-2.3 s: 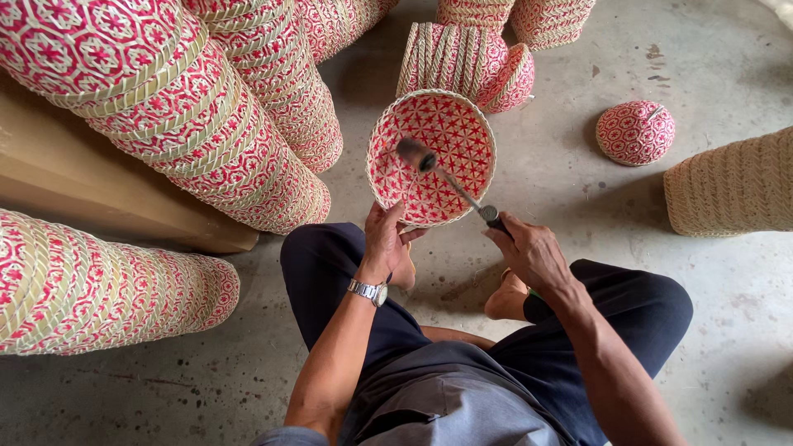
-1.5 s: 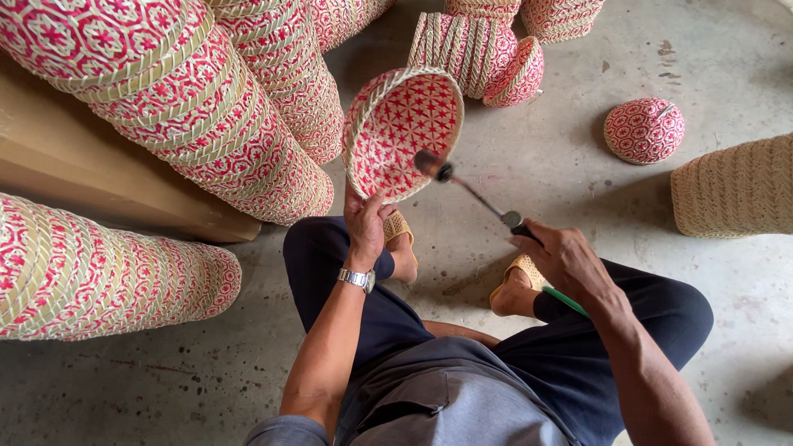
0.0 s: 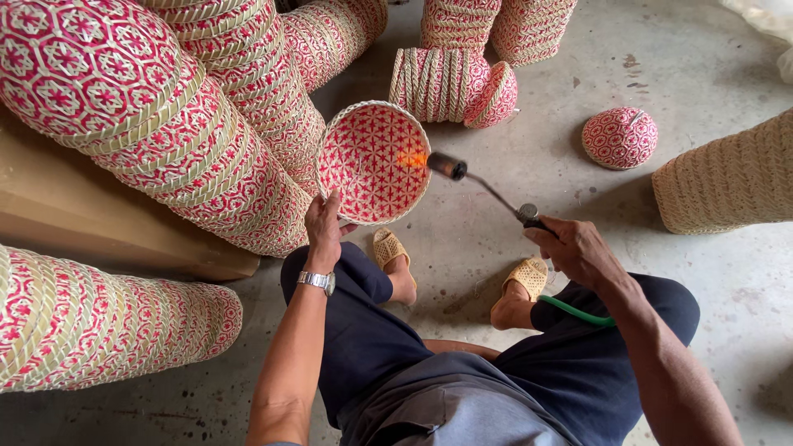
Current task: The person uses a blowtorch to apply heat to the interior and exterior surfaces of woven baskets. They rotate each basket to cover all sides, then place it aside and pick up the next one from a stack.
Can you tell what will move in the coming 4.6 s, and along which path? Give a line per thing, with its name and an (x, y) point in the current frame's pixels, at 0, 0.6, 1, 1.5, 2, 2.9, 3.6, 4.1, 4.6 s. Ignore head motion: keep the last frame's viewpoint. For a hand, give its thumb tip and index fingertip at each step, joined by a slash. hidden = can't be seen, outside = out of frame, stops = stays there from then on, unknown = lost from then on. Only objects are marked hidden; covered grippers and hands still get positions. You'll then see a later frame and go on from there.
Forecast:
gas blowtorch with green hose: (496, 196) (498, 185) (478, 190) (470, 202) (498, 155) (442, 197) (490, 207) (507, 191) (512, 195)
red patterned woven dome basket: (374, 162) (390, 188) (408, 191) (417, 183) (442, 233) (424, 185) (363, 170) (359, 186) (368, 181)
left hand: (335, 192)/(338, 188) (343, 189)/(342, 211) (362, 189)/(361, 182) (363, 197)/(374, 192) (399, 197)/(389, 185) (387, 215)/(388, 205) (318, 193)/(324, 188) (310, 163)/(304, 153) (342, 133)/(354, 117)
right hand: (529, 233)/(535, 243) (532, 222)/(542, 242) (506, 223)/(511, 226) (507, 240)/(507, 235) (495, 217)/(513, 227) (473, 242)/(476, 227) (527, 244)/(531, 264) (556, 226)/(564, 254) (561, 229)/(569, 255)

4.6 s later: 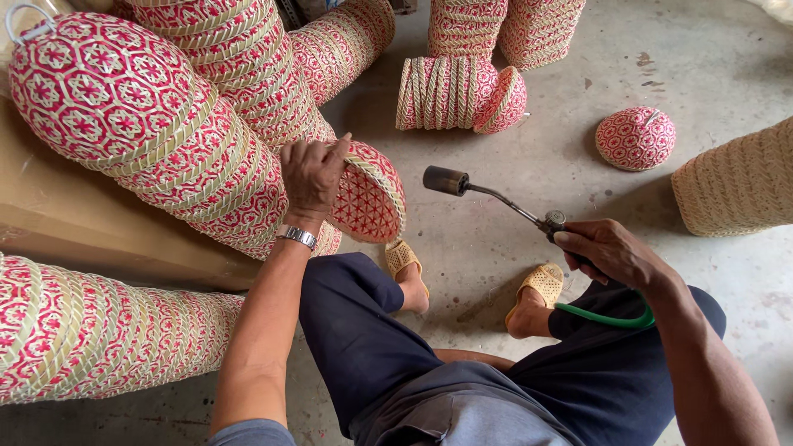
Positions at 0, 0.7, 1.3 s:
gas blowtorch with green hose: (508, 202) (504, 197) (491, 209)
red patterned woven dome basket: (365, 192) (380, 194) (356, 166)
left hand: (339, 147)/(349, 131) (348, 186)/(353, 171) (301, 194)/(309, 177)

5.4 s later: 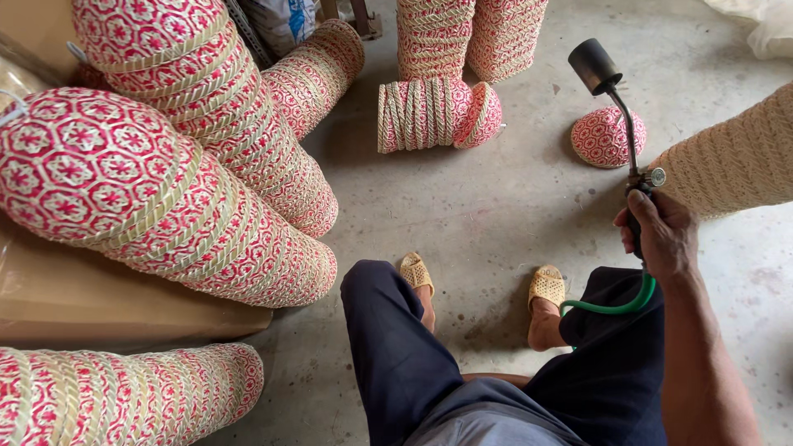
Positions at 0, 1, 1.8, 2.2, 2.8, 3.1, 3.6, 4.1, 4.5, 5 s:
gas blowtorch with green hose: (629, 134) (591, 98) (610, 123) (606, 131) (570, 104) (539, 100) (545, 108) (510, 173) (517, 196) (507, 204)
stack of nested woven dome baskets: (424, 114) (424, 114) (424, 114) (395, 115) (392, 168) (442, 180) (470, 194) (501, 192) (533, 204) (533, 204)
orange-red patterned woven dome basket: (480, 115) (475, 106) (476, 163) (535, 150) stops
red patterned woven dome basket: hidden hidden hidden hidden hidden hidden hidden (462, 242) (468, 271) (476, 255)
left hand: (45, 338)/(30, 347) (478, 132)/(463, 114) (489, 176)/(482, 169) (420, 116)/(397, 100) (341, 156)/(344, 180) (401, 196)/(401, 206) (441, 224)/(443, 229) (479, 226)/(481, 224) (482, 249)/(480, 265) (497, 258)/(499, 266)
right hand: (634, 193)/(625, 206) (589, 140)/(583, 153) (607, 176)/(613, 172) (609, 187)/(614, 185) (571, 152)/(570, 165) (543, 140)/(545, 149) (539, 157)/(554, 165) (511, 222)/(523, 227) (508, 246)/(524, 250) (510, 260)/(519, 263)

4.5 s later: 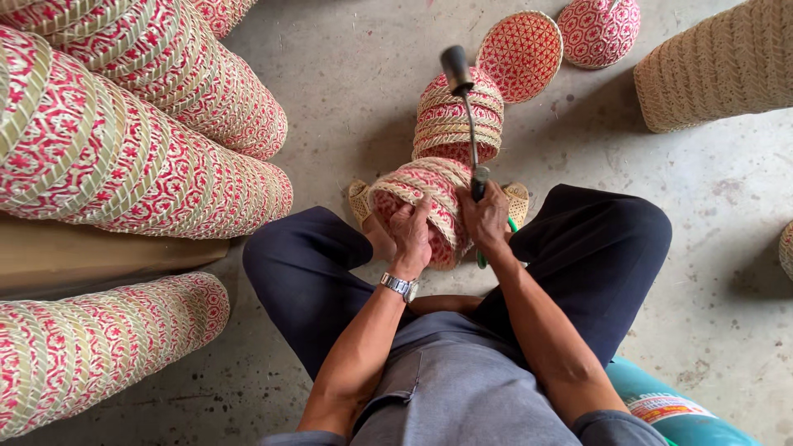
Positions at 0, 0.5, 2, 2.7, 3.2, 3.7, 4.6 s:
gas blowtorch with green hose: (471, 129) (452, 143) (498, 169) (504, 177) (496, 182) (481, 205) (493, 176)
red patterned woven dome basket: (411, 218) (416, 204) (311, 171) (293, 146) (285, 115) (303, 108) (308, 169)
left hand: (426, 194)/(424, 211) (437, 207)/(441, 216) (221, 147)/(230, 180) (185, 157)/(217, 129) (214, 167)/(236, 132) (223, 162)/(246, 125) (223, 172)/(240, 199)
right hand: (457, 189)/(476, 193) (452, 210)/(464, 211) (556, 222)/(567, 238) (562, 230)/(568, 241) (550, 238)/(558, 244) (542, 250)/(540, 241) (548, 226)/(564, 248)

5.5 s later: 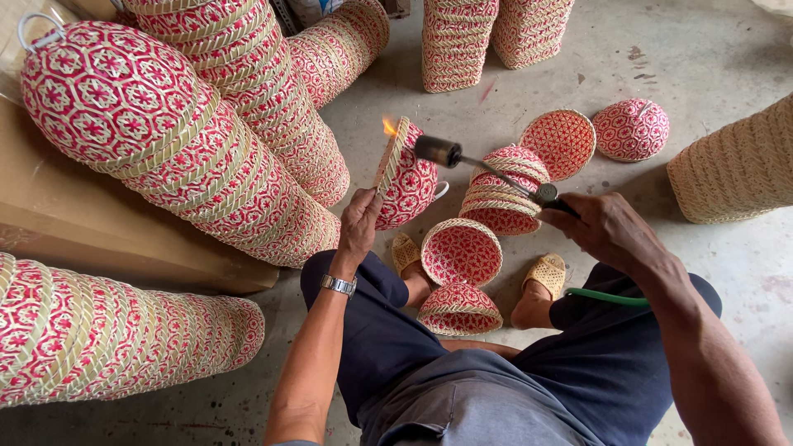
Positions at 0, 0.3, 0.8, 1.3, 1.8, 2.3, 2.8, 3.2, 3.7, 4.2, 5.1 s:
gas blowtorch with green hose: (502, 176) (506, 182) (489, 209) (483, 219) (497, 191) (503, 215) (521, 206) (538, 196) (519, 186) (509, 198) (522, 170)
red patterned woven dome basket: (405, 173) (407, 172) (404, 171) (381, 167) (385, 169) (378, 150) (371, 141) (379, 145) (369, 151) stops
left hand: (377, 195)/(389, 189) (383, 194)/(393, 195) (383, 195)/(389, 183) (359, 191)/(360, 181) (348, 195)/(355, 184) (335, 184)/(342, 172) (314, 179)/(321, 168) (313, 168)/(322, 154) (315, 164)/(328, 154) (333, 172)/(338, 164) (374, 216)/(383, 202)
right hand: (546, 217)/(556, 216) (546, 224)/(554, 221) (539, 247)/(541, 240) (528, 257)/(533, 248) (534, 231)/(541, 226) (546, 257)/(557, 264) (564, 248)/(576, 269) (585, 245)/(594, 270) (568, 231)/(581, 256) (559, 243)/(569, 263) (558, 213)/(568, 227)

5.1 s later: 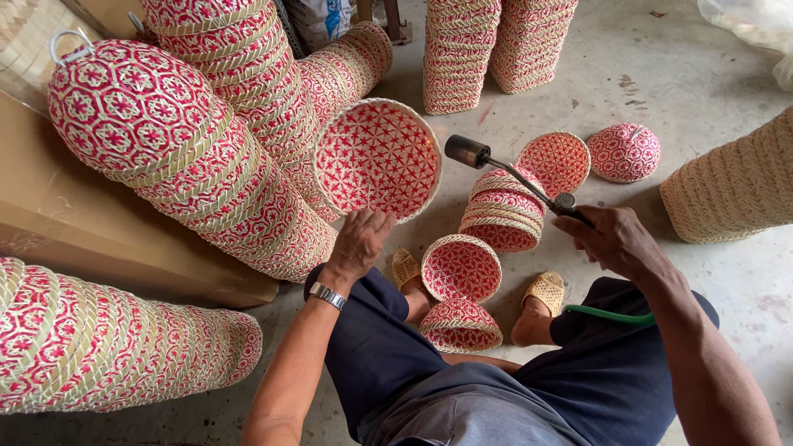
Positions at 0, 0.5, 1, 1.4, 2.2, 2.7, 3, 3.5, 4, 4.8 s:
gas blowtorch with green hose: (524, 182) (485, 172) (532, 142) (512, 165) (465, 233) (484, 233) (490, 219) (469, 227) (517, 204) (508, 207)
red patterned woven dome basket: (378, 161) (420, 183) (468, 213) (481, 257) (404, 192) (373, 186) (389, 195) (426, 193) (405, 187) (415, 190)
left hand: (379, 226)/(389, 212) (424, 250)/(429, 237) (495, 283)/(481, 245) (421, 246)/(424, 253) (394, 245)/(374, 231) (383, 239)/(362, 225) (391, 245)/(378, 232) (411, 241)/(412, 230) (375, 225)/(376, 214) (383, 225)/(386, 220)
right hand: (559, 223)/(569, 237) (514, 214)/(529, 214) (527, 209)/(539, 215) (529, 221)/(541, 216) (499, 269)/(507, 266) (519, 276)/(523, 269) (526, 260)/(531, 255) (505, 263)/(508, 255) (548, 245)/(553, 254) (545, 249)/(550, 256)

